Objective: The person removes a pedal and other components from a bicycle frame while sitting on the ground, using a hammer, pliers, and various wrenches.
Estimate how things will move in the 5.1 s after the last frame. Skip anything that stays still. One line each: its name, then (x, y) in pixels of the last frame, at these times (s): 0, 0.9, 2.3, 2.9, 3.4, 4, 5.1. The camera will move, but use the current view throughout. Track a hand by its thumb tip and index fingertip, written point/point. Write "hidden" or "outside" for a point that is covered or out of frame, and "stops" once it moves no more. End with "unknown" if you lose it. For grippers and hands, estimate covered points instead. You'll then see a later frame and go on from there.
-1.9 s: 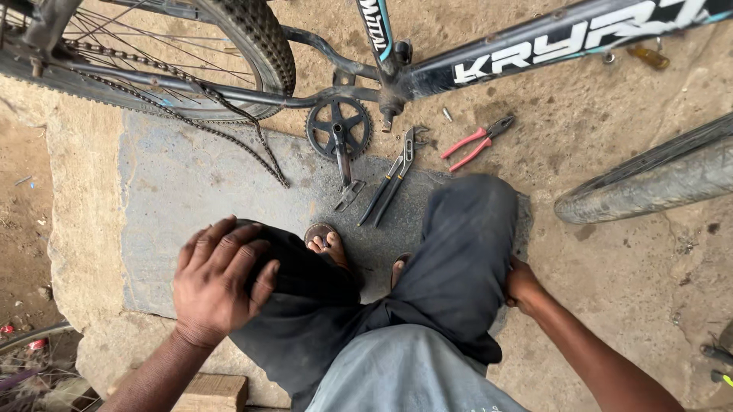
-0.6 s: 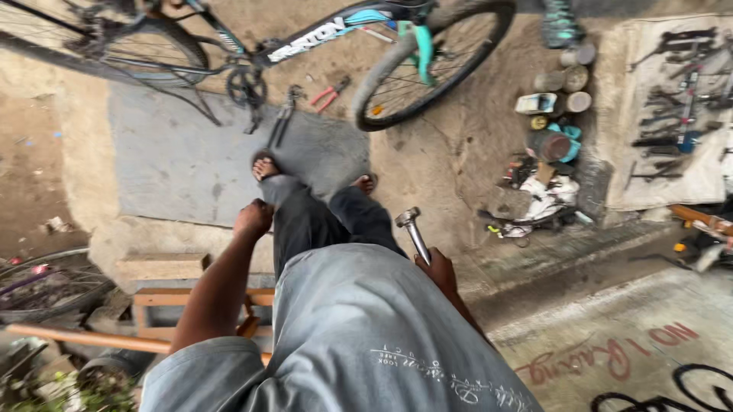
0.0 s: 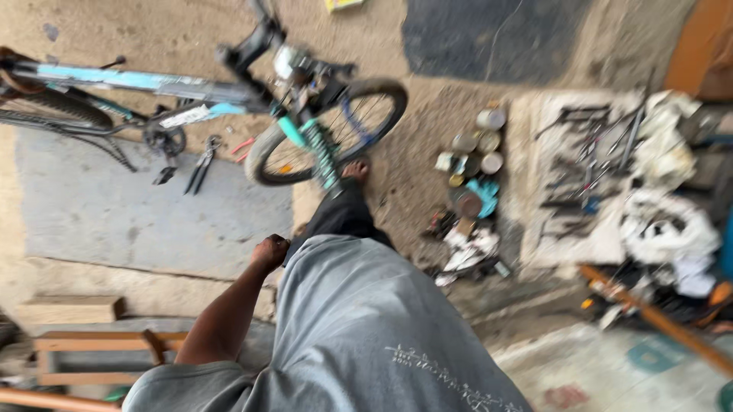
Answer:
steel hammer: (399, 185) outside outside outside (111, 35) (114, 33) (144, 34)
black pedal with plain crank arm: hidden hidden hidden hidden (176, 97) (209, 97) (219, 96)
left hand: (292, 237)/(285, 237) (411, 40)/(403, 46) outside (147, 1)/(157, 5) (170, 89)/(179, 111) (184, 95)/(193, 103) (190, 96)/(197, 102)
right hand: (433, 278)/(439, 290) outside outside outside (144, 34)/(135, 32) (153, 55)/(145, 48) (167, 62)/(161, 59)

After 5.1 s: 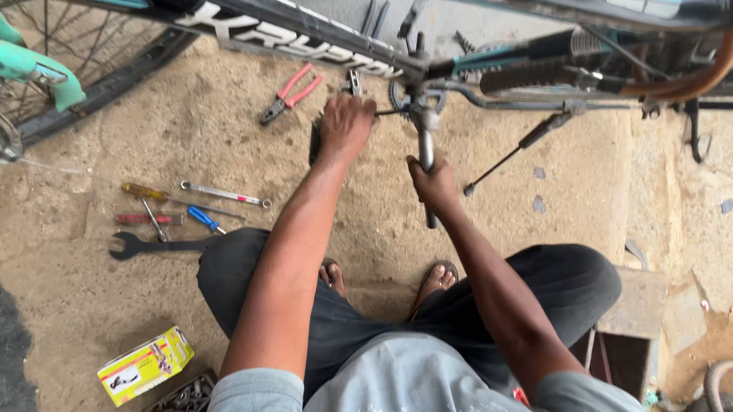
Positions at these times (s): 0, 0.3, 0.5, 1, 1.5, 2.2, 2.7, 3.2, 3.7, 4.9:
steel hammer: (426, 154) (441, 171) (405, 169) (405, 169) (405, 169) (382, 166) (391, 177) stops
red-handled pliers: (287, 96) (287, 96) (287, 96) (287, 96) (287, 96) (302, 110) (392, 171) (424, 147) (419, 144) (420, 138)
black pedal with plain crank arm: (326, 129) (330, 128) (343, 124) (385, 133) (391, 127) stops
left hand: (375, 120)/(364, 113) (374, 118)/(365, 108) (382, 121)/(375, 108) (390, 123)/(389, 107) (391, 119)/(392, 94) (316, 130)/(293, 124) (393, 157)/(379, 154) (412, 112)/(400, 112) stops
right hand: (406, 160)/(415, 165) (421, 177)/(427, 184) (422, 147)/(428, 145) (426, 95)/(415, 108) (424, 99)/(419, 109) (377, 186)/(382, 185) (380, 179)/(376, 174) (412, 143)/(412, 138) (405, 139)/(410, 128) (409, 132)/(423, 118)

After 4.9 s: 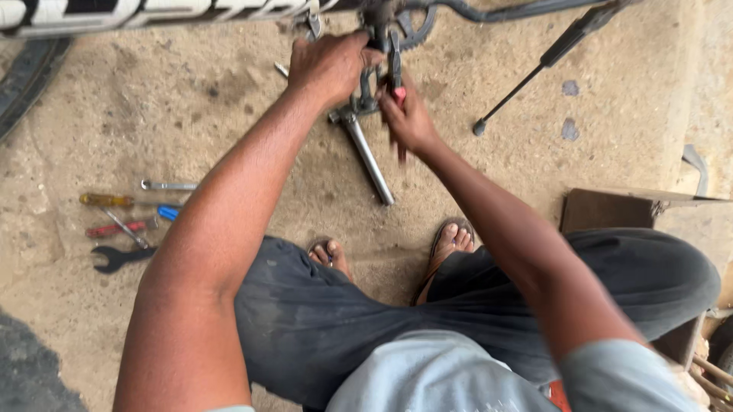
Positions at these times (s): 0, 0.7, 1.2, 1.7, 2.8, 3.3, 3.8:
red-handled pliers: (397, 94) (403, 106) (401, 86) (414, 83) stops
right hand: (378, 92)/(396, 65) (388, 101)/(384, 105) (385, 80)/(415, 59) (391, 39)/(380, 48) (392, 33)/(382, 49) (390, 32)/(380, 54) (395, 31)/(383, 59)

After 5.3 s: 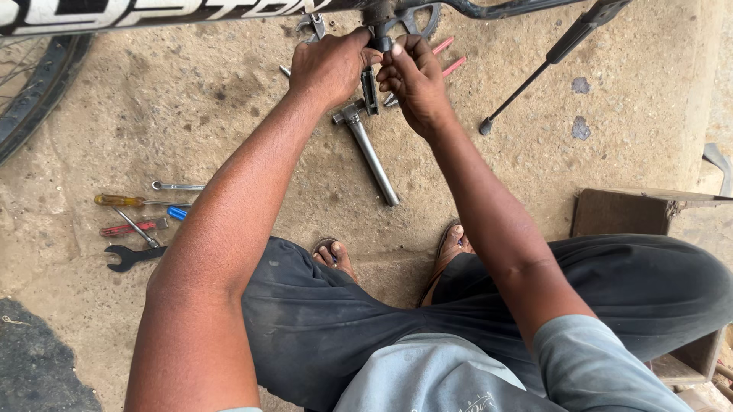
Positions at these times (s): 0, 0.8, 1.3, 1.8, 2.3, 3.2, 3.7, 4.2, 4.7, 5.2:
steel hammer: (368, 152) (368, 152) (368, 152) (368, 152) (367, 148) (479, 124) (506, 160) (650, 276) (497, 103) (441, 149)
black pedal with plain crank arm: (370, 87) (369, 88) (369, 88) (371, 85) (292, 120) (500, 84) (488, 79) (491, 78) (488, 75) (384, 77)
left hand: (377, 61)/(362, 55) (379, 61)/(366, 54) (379, 61)/(364, 55) (382, 89)/(372, 47) (334, 73)/(297, 65) (478, 84)/(478, 70) (473, 90)/(482, 75) (473, 87)/(485, 76) (482, 87)/(492, 72) (397, 57)/(383, 39)
right hand: (395, 49)/(395, 49) (394, 50)/(393, 39) (395, 48)/(393, 42) (393, 138)/(398, 143) (366, 167)/(365, 168) (449, 157)/(461, 156) (413, 146)/(417, 134) (623, 264)/(590, 232) (453, 159)/(456, 161) (424, 161)/(424, 166)

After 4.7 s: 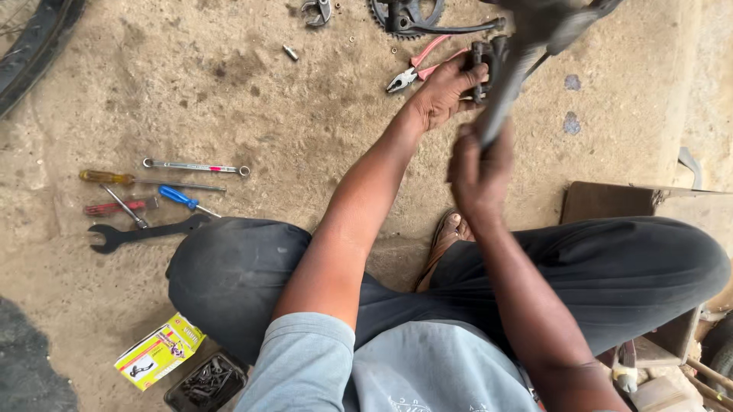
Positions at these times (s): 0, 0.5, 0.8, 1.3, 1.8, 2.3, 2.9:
steel hammer: (513, 71) (446, 130) (431, 137) (430, 143) (428, 149) (428, 147) (417, 146)
black pedal with plain crank arm: (486, 63) (386, 61) (385, 76) (387, 74) (372, 181) stops
left hand: (484, 71)/(492, 58) (402, 38)/(388, 20) (393, 39)/(391, 27) (388, 42)/(390, 27) (378, 65)/(363, 43) (396, 38)/(391, 15) (365, 117)/(352, 114)
right hand: (463, 133)/(465, 135) (426, 144)/(426, 150) (412, 150)/(412, 160) (411, 156)/(411, 165) (410, 160)/(410, 166) (409, 156)/(409, 164) (400, 160)/(404, 162)

